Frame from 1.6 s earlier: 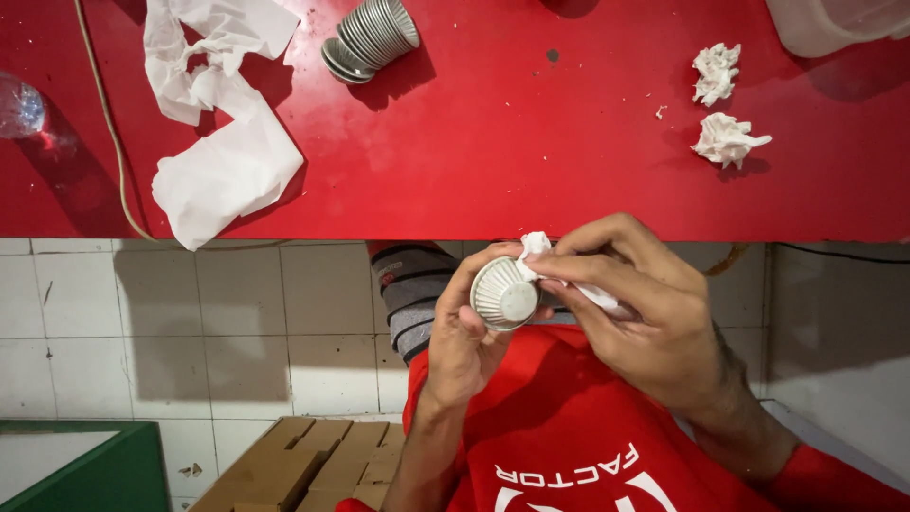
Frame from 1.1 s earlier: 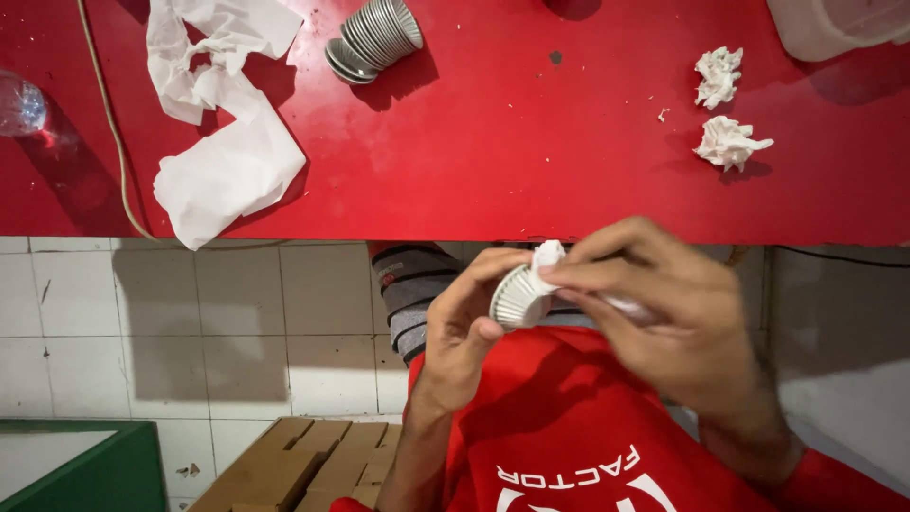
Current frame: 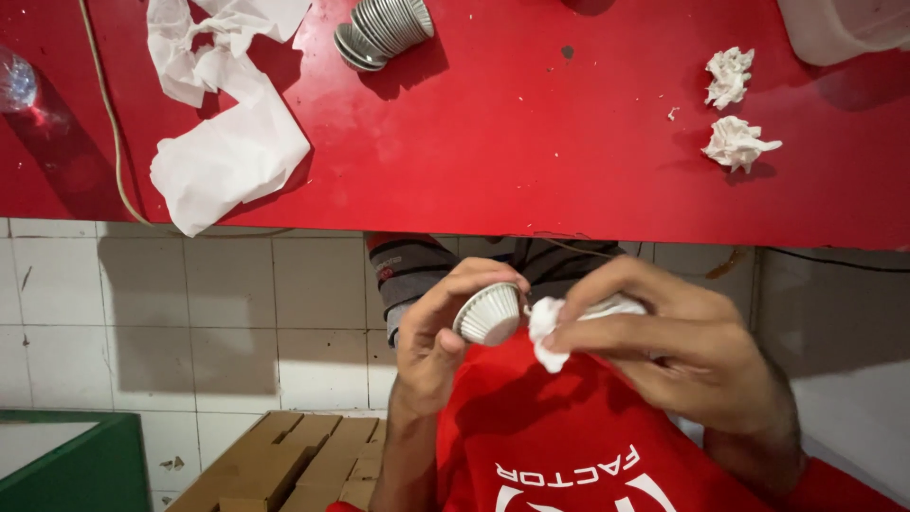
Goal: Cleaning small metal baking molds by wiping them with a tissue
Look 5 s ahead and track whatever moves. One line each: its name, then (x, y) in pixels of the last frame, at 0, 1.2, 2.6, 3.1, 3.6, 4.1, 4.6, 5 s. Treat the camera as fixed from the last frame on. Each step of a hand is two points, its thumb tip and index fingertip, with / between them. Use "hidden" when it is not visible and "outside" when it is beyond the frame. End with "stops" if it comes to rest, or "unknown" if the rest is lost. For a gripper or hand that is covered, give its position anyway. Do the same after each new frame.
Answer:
small fluted metal baking mold: (488, 314) (514, 340) (528, 315) (522, 313) (502, 308) (499, 296) (494, 289) (509, 274)
crumpled white tissue: (572, 321) (590, 314) (594, 289) (592, 285) (607, 301) (635, 289) (608, 300) (571, 335)
left hand: (451, 338)/(510, 284) (468, 351)/(540, 311) (488, 337)/(546, 278) (482, 336)/(542, 278) (459, 341)/(519, 274) (470, 339)/(501, 257) (484, 338)/(476, 259) (498, 325)/(492, 245)
right hand: (575, 333)/(550, 342) (595, 333)/(549, 337) (575, 298)/(559, 283) (576, 289)/(558, 283) (573, 299)/(567, 282) (601, 283)/(607, 271) (577, 299)/(578, 293) (546, 336)/(541, 332)

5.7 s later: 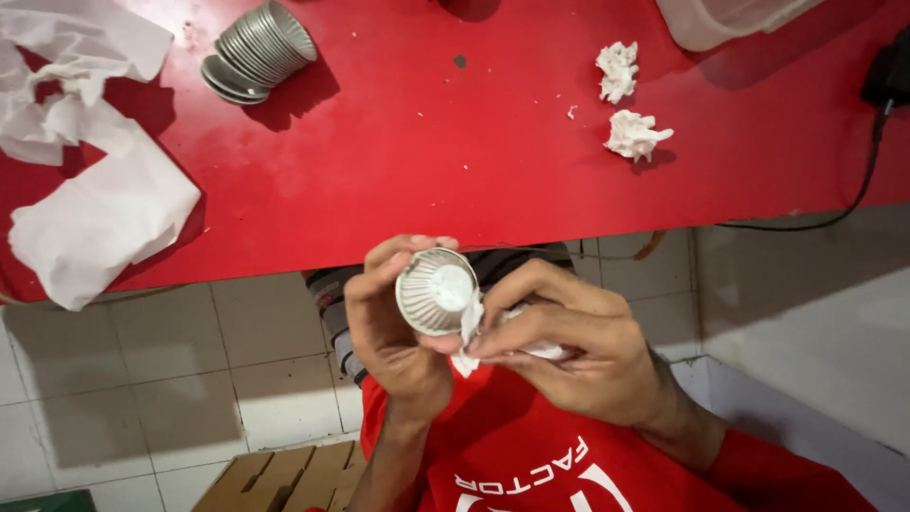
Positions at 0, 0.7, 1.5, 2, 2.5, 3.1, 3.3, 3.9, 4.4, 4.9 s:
small fluted metal baking mold: (437, 290) (457, 292) (448, 294) (441, 289) (432, 301) (420, 312) (426, 315) (427, 312) (418, 312) (417, 312)
crumpled white tissue: (498, 337) (546, 280) (532, 298) (531, 312) (515, 318) (503, 347) (523, 320) (511, 319) (509, 304) (506, 311)
left hand: (448, 344)/(407, 267) (463, 343)/(432, 261) (458, 349)/(422, 261) (452, 342)/(414, 254) (437, 357)/(407, 266) (422, 366)/(398, 279) (422, 368)/(410, 282) (406, 361)/(419, 276) (388, 355)/(420, 269) (390, 360)/(412, 274)
right hand: (487, 348)/(478, 341) (518, 278)/(523, 271) (484, 298)/(498, 279) (498, 311)/(511, 314) (472, 324)/(479, 299) (462, 347)/(468, 341) (489, 318)/(499, 310) (473, 314)/(476, 310) (478, 294)/(480, 286) (473, 309)/(475, 298)

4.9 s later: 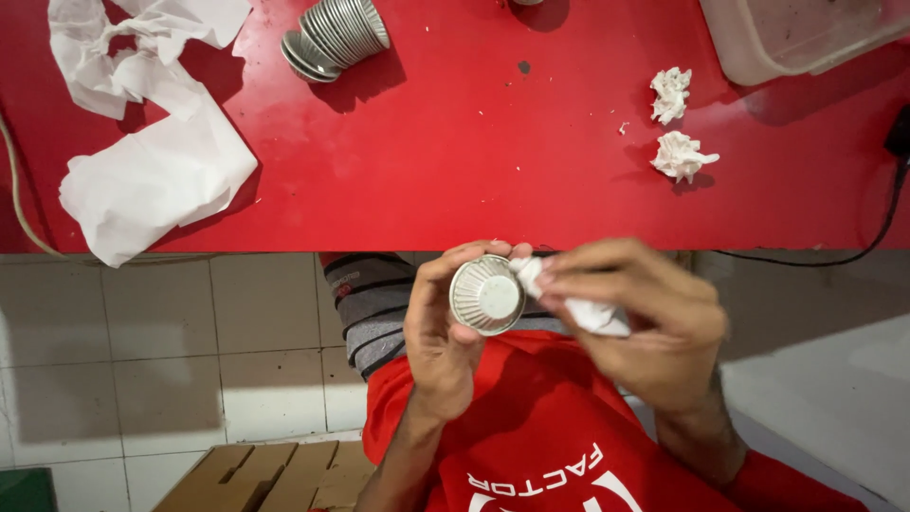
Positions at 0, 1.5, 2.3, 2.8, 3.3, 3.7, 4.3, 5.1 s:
small fluted metal baking mold: (486, 294) (495, 301) (441, 273) (510, 310) (519, 321) (525, 324) (538, 303) (518, 303)
crumpled white tissue: (573, 302) (545, 313) (546, 285) (558, 318) (573, 304) (582, 316) (607, 292) (591, 324)
left hand: (463, 336)/(479, 260) (512, 333)/(479, 266) (399, 287)/(433, 231) (522, 351)/(504, 276) (536, 361)/(507, 303) (534, 354)/(515, 303) (546, 351)/(520, 279) (505, 346)/(510, 270)
right hand: (537, 299)/(546, 286) (509, 303)/(504, 295) (517, 283)/(518, 269) (501, 322)/(510, 319) (544, 303)/(539, 286) (551, 317)/(543, 301) (572, 296)/(579, 275) (548, 315)/(553, 312)

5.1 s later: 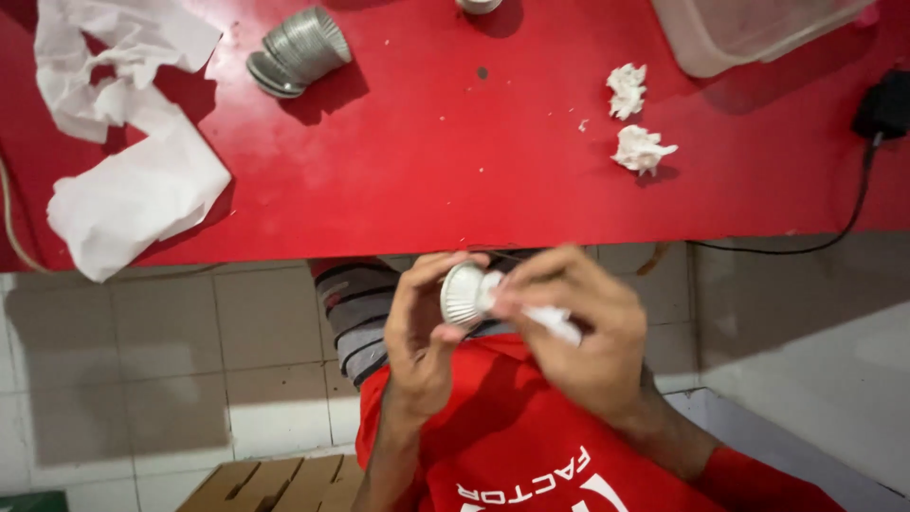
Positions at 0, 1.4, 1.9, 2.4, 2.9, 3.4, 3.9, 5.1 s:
small fluted metal baking mold: (465, 293) (493, 282) (498, 273) (486, 280) (527, 282) (485, 274) stops
crumpled white tissue: (536, 310) (565, 281) (569, 299) (577, 268) (578, 269) (542, 288) (554, 280) (539, 288)
left hand: (448, 334)/(461, 263) (486, 318)/(486, 252) (488, 310)/(496, 244) (471, 315)/(481, 251) (542, 312)/(527, 249) (501, 308)/(493, 242) (494, 310)/(499, 247) (516, 316)/(485, 240)
right hand: (496, 304)/(498, 300) (530, 265)/(527, 263) (532, 277)/(529, 288) (560, 250)/(553, 261) (550, 264)/(542, 266) (518, 294)/(512, 281) (538, 278)/(522, 277) (494, 282)/(494, 280)

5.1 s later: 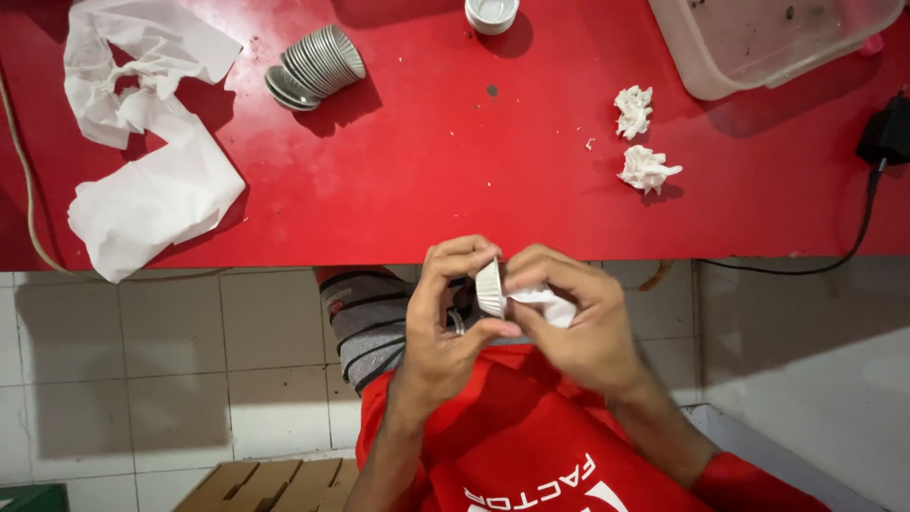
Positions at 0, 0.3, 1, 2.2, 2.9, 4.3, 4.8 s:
small fluted metal baking mold: (491, 287) (480, 285) (484, 289) (491, 274) (507, 290) (492, 38) outside
crumpled white tissue: (543, 304) (565, 274) (540, 273) (555, 266) (551, 302) (563, 100) (563, 100)
left hand: (519, 331)/(491, 255) (510, 327)/(485, 254) (504, 323)/(490, 262) (496, 301)/(496, 240) (519, 322)/(511, 255) (501, 73)/outside (509, 24)/outside
right hand: (499, 297)/(499, 295) (529, 277)/(528, 267) (513, 262)/(511, 254) (524, 260)/(519, 256) (521, 282)/(511, 277) (512, 68)/(513, 9) (513, 10)/outside

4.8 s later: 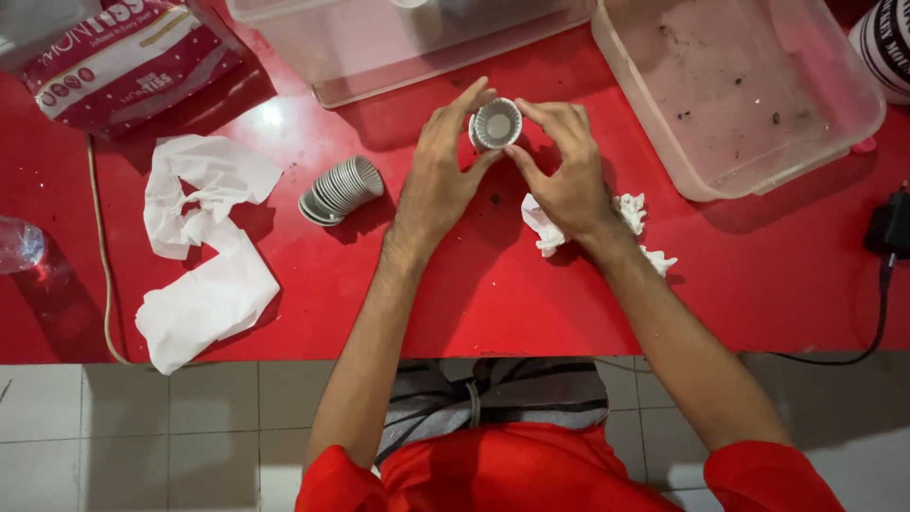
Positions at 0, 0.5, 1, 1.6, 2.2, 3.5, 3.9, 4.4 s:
crumpled white tissue: (543, 225) (543, 225) (543, 225) (543, 225) (543, 225) (507, 273) (535, 292) (429, 303)
small fluted metal baking mold: (367, 176) (367, 176) (367, 176) (373, 176) (415, 262) (422, 278) (424, 277) (407, 287)
left hand: (506, 153)/(484, 80) (500, 152)/(481, 92) (465, 168)/(441, 111) (390, 197)/(369, 149) (442, 281)/(386, 227) (449, 297)/(411, 254) (445, 300)/(415, 256) (393, 293)/(419, 249)
right hand: (508, 145)/(517, 101) (503, 141)/(515, 102) (504, 142)/(516, 107) (515, 133)/(522, 108) (554, 138)/(566, 102) (524, 297)/(516, 241) (556, 309)/(542, 280) (445, 289)/(440, 281)

